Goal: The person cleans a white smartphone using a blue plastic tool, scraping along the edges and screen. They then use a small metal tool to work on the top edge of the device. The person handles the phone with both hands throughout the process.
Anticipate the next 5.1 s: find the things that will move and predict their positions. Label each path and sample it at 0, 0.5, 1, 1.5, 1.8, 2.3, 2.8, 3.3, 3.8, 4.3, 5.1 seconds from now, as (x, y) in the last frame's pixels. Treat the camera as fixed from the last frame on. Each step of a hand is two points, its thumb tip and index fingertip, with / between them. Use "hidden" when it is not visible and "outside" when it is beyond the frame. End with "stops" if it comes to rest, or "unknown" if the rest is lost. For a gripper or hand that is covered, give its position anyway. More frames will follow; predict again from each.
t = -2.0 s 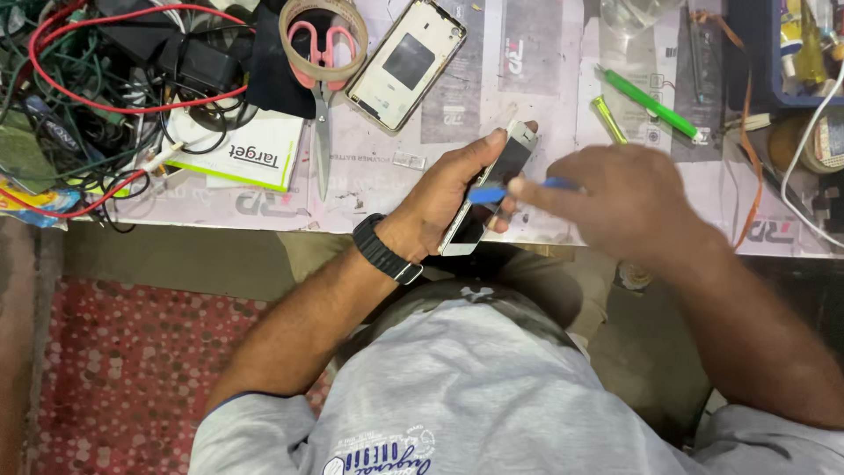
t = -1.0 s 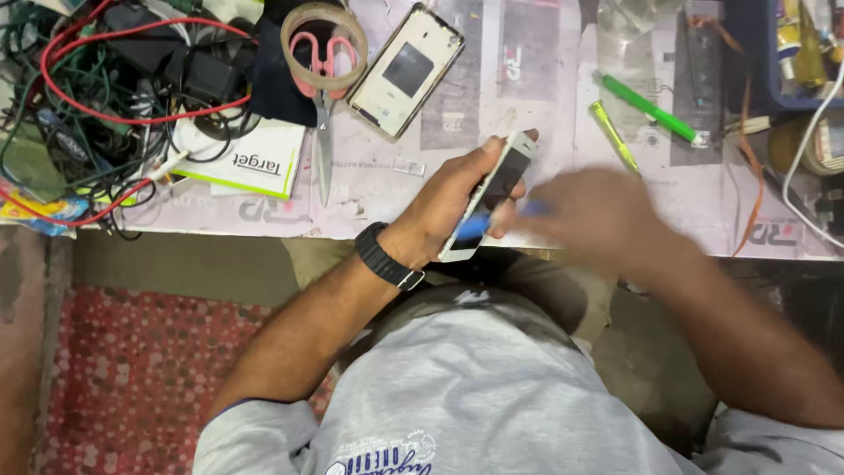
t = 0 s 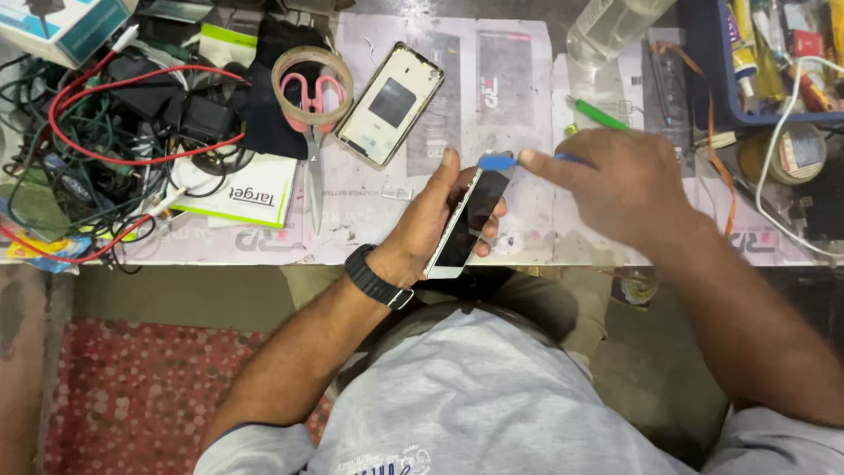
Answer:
white smartphone: (470, 219) (469, 222) (473, 220) (456, 257) (420, 221) (389, 218) (465, 204) (540, 146) (576, 116) (556, 147) (564, 140)
blue plastic toothbrush: (564, 158) (557, 161) (544, 145) (491, 190) (493, 288) (558, 229) (637, 220) stops
gold phone back cover: (390, 104) (390, 104) (390, 104) (390, 104) (390, 104) (390, 104) (390, 104) (390, 104) (407, 92) (409, 97) (439, 65)
left hand: (444, 153)/(505, 189) (444, 153)/(501, 190) (487, 188)/(509, 162) (448, 157)/(505, 171) (374, 124)/(460, 134) (331, 105)/(441, 112) (403, 93)/(487, 104) (369, 83)/(355, 50) (409, 87)/(384, 56) (403, 104)/(376, 75) (445, 63)/(450, 52)
right hand: (529, 189)/(530, 183) (560, 162)/(525, 155) (557, 166)/(539, 138) (515, 211)/(498, 182) (504, 294)/(469, 285) (575, 240)/(556, 215) (471, 269)/(511, 170) (598, 151)/(532, 149) (637, 136)/(577, 116) (630, 151)/(542, 139) (630, 161)/(544, 141)

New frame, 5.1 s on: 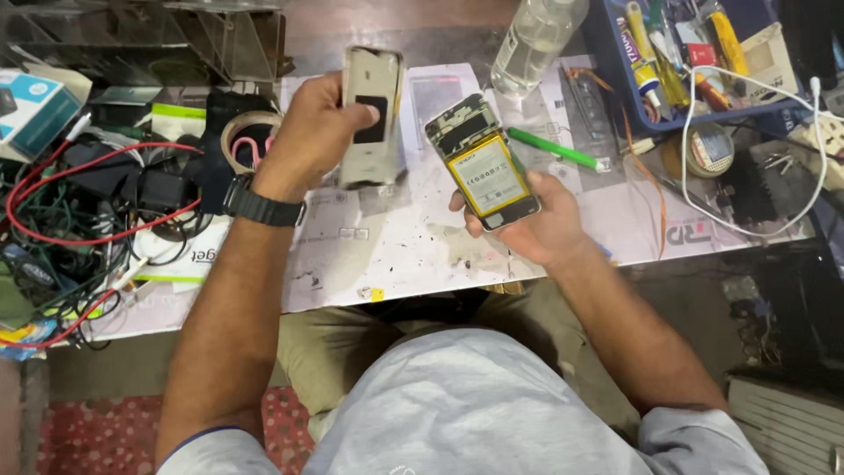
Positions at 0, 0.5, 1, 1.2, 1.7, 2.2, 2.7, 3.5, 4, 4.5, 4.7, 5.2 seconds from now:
white smartphone: (483, 162) (474, 124) (443, 100) (426, 102) (412, 116) (411, 120) (401, 124) (395, 113) (415, 138) (416, 140) stops
gold phone back cover: (371, 117) (374, 115) (368, 114) (370, 115) (364, 97) (361, 95) (364, 97) (367, 94) (397, 121) (397, 122) (396, 123) (391, 127)
left hand: (376, 115)/(380, 106) (394, 120)/(412, 96) (382, 100)/(417, 97) (389, 106)/(416, 77) (379, 103)/(411, 77) (375, 105)/(416, 80) (381, 104)/(418, 88) (368, 94)/(375, 62) (378, 144)/(382, 128) (383, 147)/(385, 133) (385, 146)/(386, 132) (374, 156)/(381, 138)
right hand: (537, 171)/(468, 167) (507, 159)/(463, 120) (423, 156)/(461, 76) (404, 161)/(449, 76) (392, 178)/(436, 84) (404, 161)/(436, 83) (396, 170)/(424, 83) (446, 150)/(447, 123) (459, 153)/(459, 129) (455, 151)/(454, 134) stops

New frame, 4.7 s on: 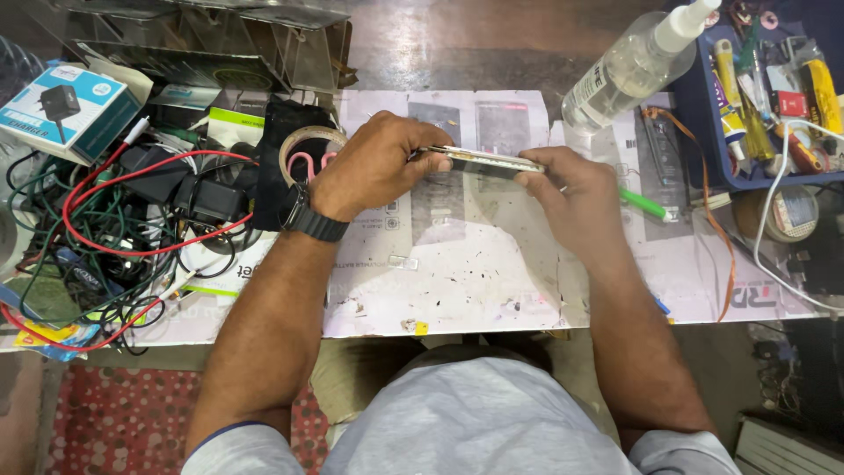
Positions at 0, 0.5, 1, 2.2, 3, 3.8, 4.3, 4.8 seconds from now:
gold phone back cover: (483, 157) (478, 159) (480, 164) (497, 138) (497, 150) (469, 187) (472, 176) (477, 172)
left hand: (451, 165)/(453, 149) (436, 173)/(447, 154) (428, 168)/(440, 155) (451, 147)/(454, 123) (454, 152)/(458, 132) (436, 140)/(436, 147) (438, 130)/(424, 155) (447, 178)/(447, 160)
right hand: (523, 177)/(524, 156) (522, 177)/(525, 158) (520, 185)/(524, 163) (544, 171)/(556, 149) (542, 168)/(558, 155) (504, 190)/(512, 171) (505, 186)/(510, 169) (512, 187)/(516, 170)

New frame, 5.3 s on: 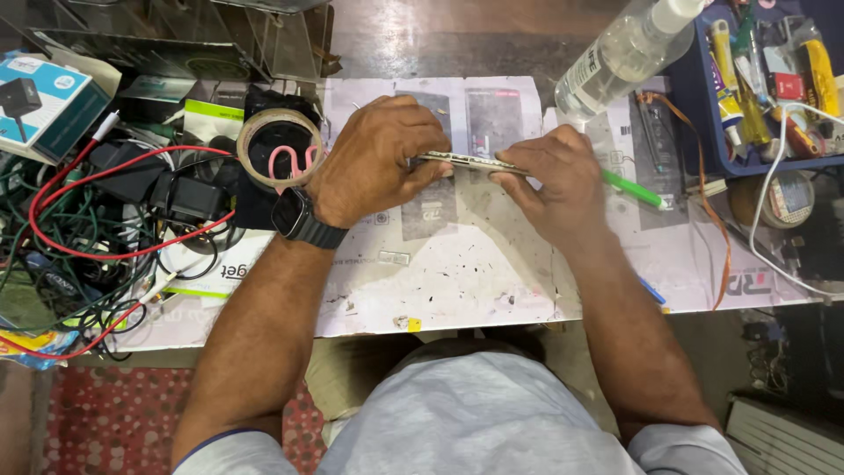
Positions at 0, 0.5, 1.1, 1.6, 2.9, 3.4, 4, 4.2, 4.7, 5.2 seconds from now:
white smartphone: (472, 161) (473, 160) (474, 157) (482, 142) (505, 150) (491, 149) (495, 131) (494, 147) (477, 128) (475, 127)
gold phone back cover: (472, 165) (473, 164) (474, 161) (482, 149) (504, 153) (491, 153) (495, 137) (493, 152) (474, 136) (472, 135)
left hand: (451, 174)/(443, 157) (451, 173)/(440, 159) (450, 165)/(436, 157) (436, 148)/(422, 138) (496, 164)/(489, 137) (492, 166)/(478, 148) (479, 157)/(478, 120) (491, 162)/(488, 133) (464, 130)/(458, 109) (449, 118)/(445, 108)
right hand: (493, 178)/(504, 158) (492, 176)/(502, 158) (498, 167)/(510, 152) (521, 158)/(530, 140) (504, 161)/(520, 142) (499, 160)/(511, 140) (505, 155)/(521, 149) (488, 161)/(503, 151) (493, 155)/(505, 140) (496, 150)/(508, 141)

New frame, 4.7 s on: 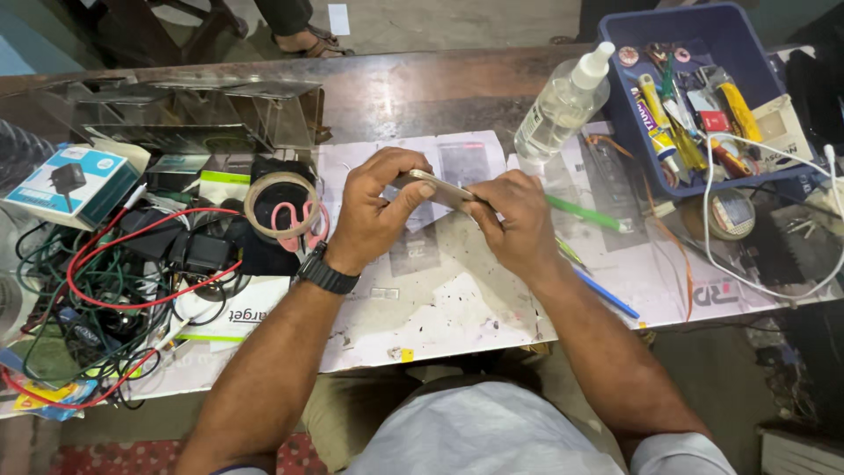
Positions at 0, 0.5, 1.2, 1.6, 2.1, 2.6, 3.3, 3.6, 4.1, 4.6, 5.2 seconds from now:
white smartphone: (444, 185) (443, 184) (450, 184) (465, 198) (468, 197) (464, 196) (472, 198) (464, 191) (451, 178) (475, 159) (452, 185)
gold phone back cover: (443, 191) (442, 190) (450, 188) (465, 201) (467, 200) (463, 201) (472, 201) (464, 195) (451, 185) (475, 160) (451, 186)
left hand: (432, 186)/(426, 171) (420, 178)/(417, 172) (426, 191)/(422, 173) (456, 204)/(453, 188) (452, 204)/(456, 196) (453, 204)/(459, 197) (459, 199)/(464, 194) (465, 211)/(453, 186) (438, 191)/(431, 187) (436, 188)/(433, 188) (439, 188)/(435, 172)
right hand: (463, 205)/(470, 192) (464, 201)/(473, 193) (494, 190)/(494, 177) (483, 200)/(484, 184) (474, 203)/(475, 191) (470, 208)/(471, 194) (477, 198)/(481, 177) (575, 222)/(471, 142) (704, 213)/(534, 230) (540, 156)/(417, 125) (657, 207)/(538, 186)

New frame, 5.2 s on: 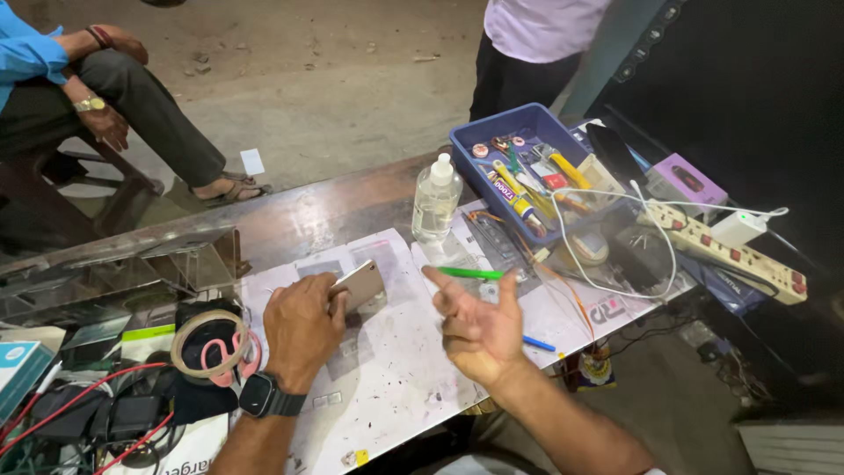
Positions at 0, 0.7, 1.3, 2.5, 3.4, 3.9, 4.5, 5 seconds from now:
white smartphone: (353, 288) (336, 276) (350, 284) (358, 292) (356, 283) (362, 290) (364, 288) (354, 284)
gold phone back cover: (353, 289) (336, 276) (351, 287) (358, 294) (356, 285) (363, 292) (364, 290) (355, 287)
left hand: (343, 294)/(336, 281) (316, 278)/(325, 272) (338, 292)/(331, 276) (352, 300)/(343, 291) (335, 295)/(327, 288) (354, 296)/(346, 298) (349, 294)/(342, 296) (344, 292)/(331, 285)
right hand: (518, 262)/(426, 269) (359, 312)/(360, 279) (374, 290)/(373, 280) (367, 295)/(368, 281) (379, 283)/(377, 269) (373, 292)/(371, 281) (384, 284)/(381, 275) (382, 281)/(380, 269)

